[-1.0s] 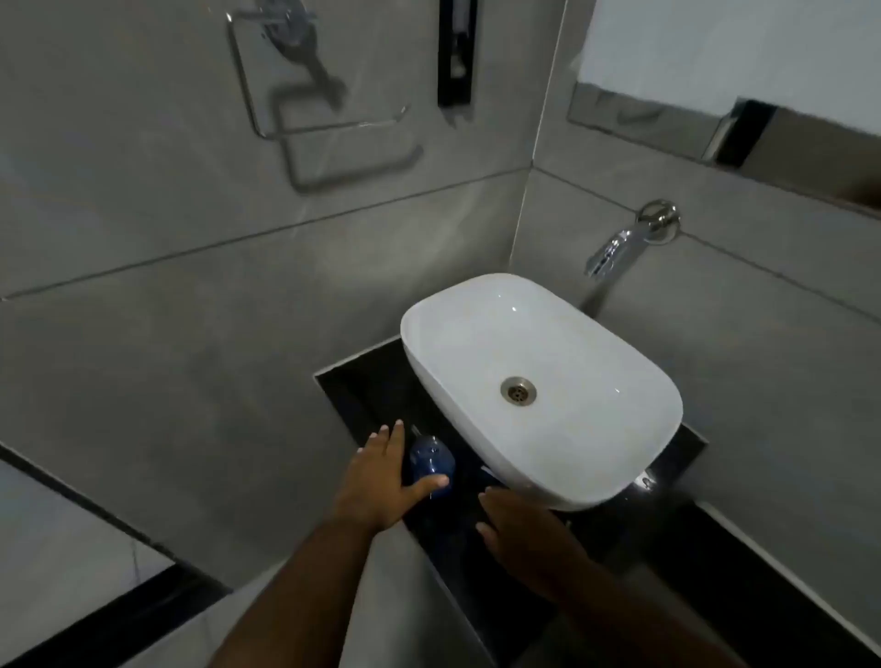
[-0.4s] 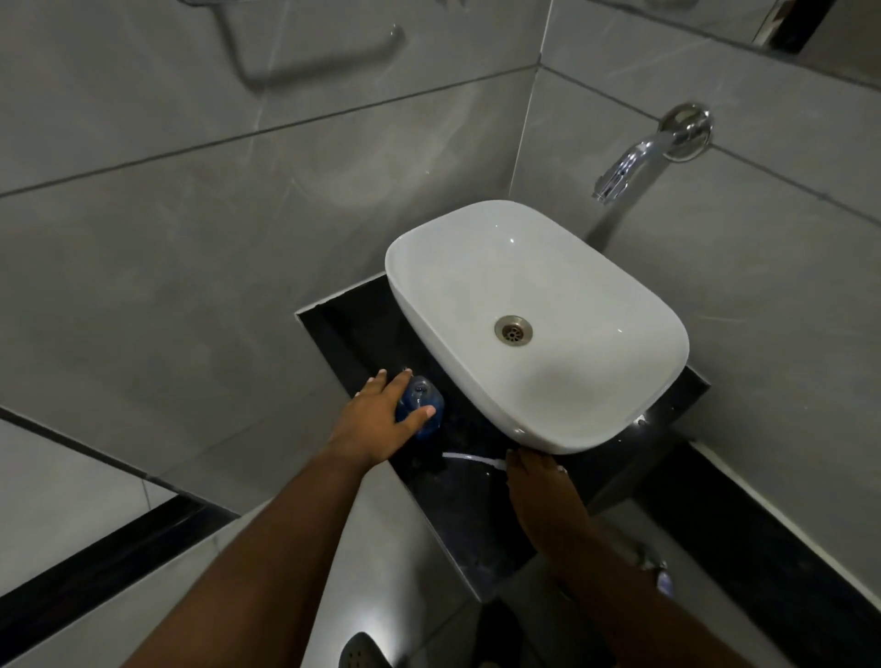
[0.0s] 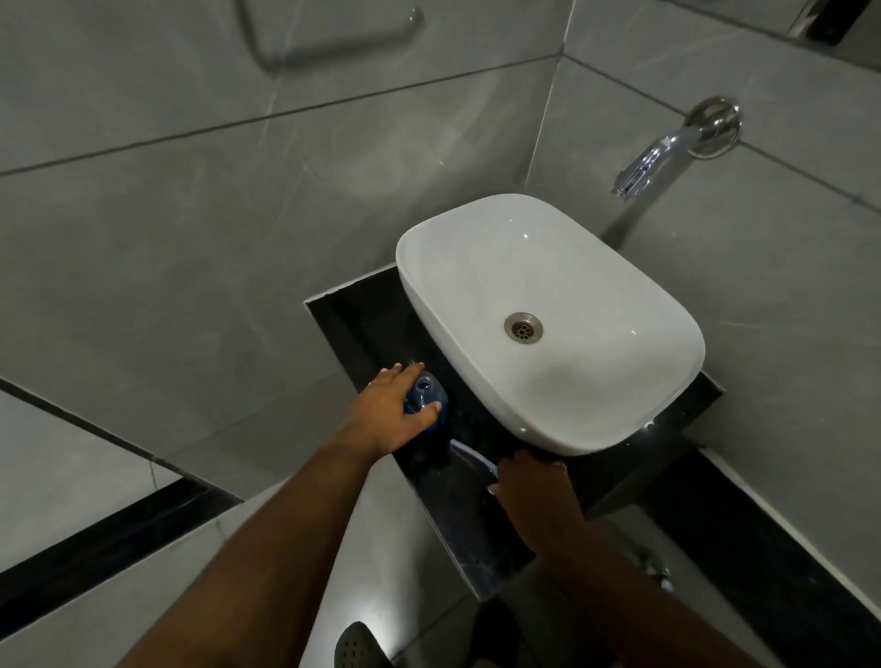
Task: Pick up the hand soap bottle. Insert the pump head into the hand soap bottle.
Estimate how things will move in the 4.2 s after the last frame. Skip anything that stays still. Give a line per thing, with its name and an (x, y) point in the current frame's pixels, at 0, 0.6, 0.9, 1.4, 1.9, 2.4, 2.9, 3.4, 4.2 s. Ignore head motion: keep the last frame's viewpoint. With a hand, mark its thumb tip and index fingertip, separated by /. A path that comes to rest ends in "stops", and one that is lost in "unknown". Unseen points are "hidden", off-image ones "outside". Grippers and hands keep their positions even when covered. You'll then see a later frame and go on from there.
white pump head with tube: (486, 464) (375, 359) (352, 356) (323, 352) (344, 341) (344, 330) (347, 323) (356, 334) (354, 329)
left hand: (434, 405)/(416, 362) (435, 405)/(416, 355) (440, 407)/(420, 357) (439, 408)/(417, 342) stops
right hand: (493, 487)/(508, 478) (446, 378)/(447, 337) (426, 396)/(413, 356) (426, 388)/(422, 342) (414, 386)/(420, 319) (414, 384)/(428, 329) (412, 386)/(436, 313) (411, 391)/(409, 341) (415, 392)/(401, 327)

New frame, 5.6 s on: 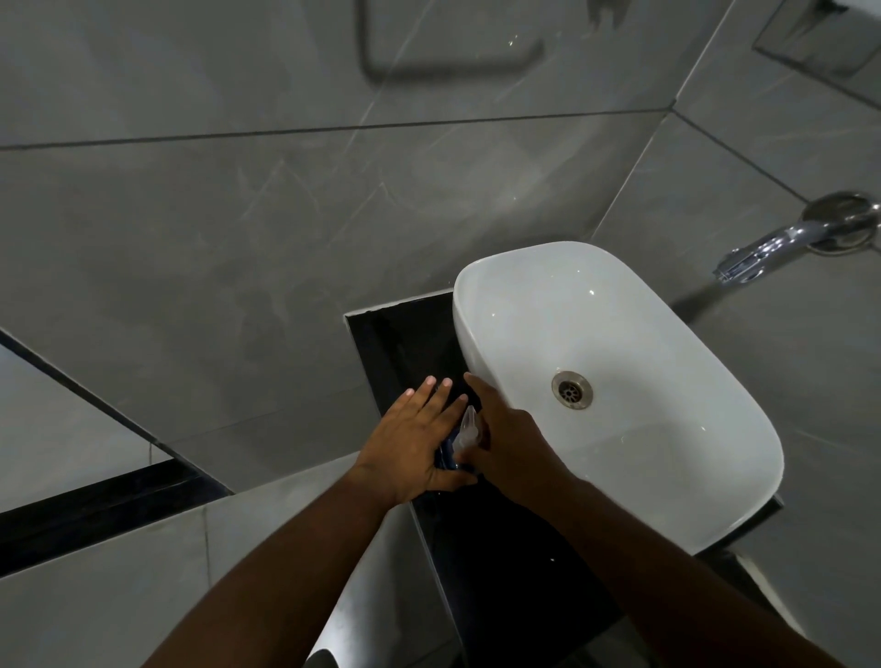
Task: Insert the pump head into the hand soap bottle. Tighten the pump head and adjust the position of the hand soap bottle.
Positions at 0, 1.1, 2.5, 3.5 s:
blue hand soap bottle: (453, 450) (454, 457) (451, 451) (387, 311)
white pump head with tube: (467, 435) (467, 441) (453, 428) (386, 282)
left hand: (477, 473)/(463, 390) (480, 475)/(465, 388) (465, 478)/(443, 418) (392, 328)/(379, 285)
right hand: (451, 446)/(466, 366) (469, 440)/(458, 426) (463, 443)/(462, 418) (398, 274)/(407, 251)

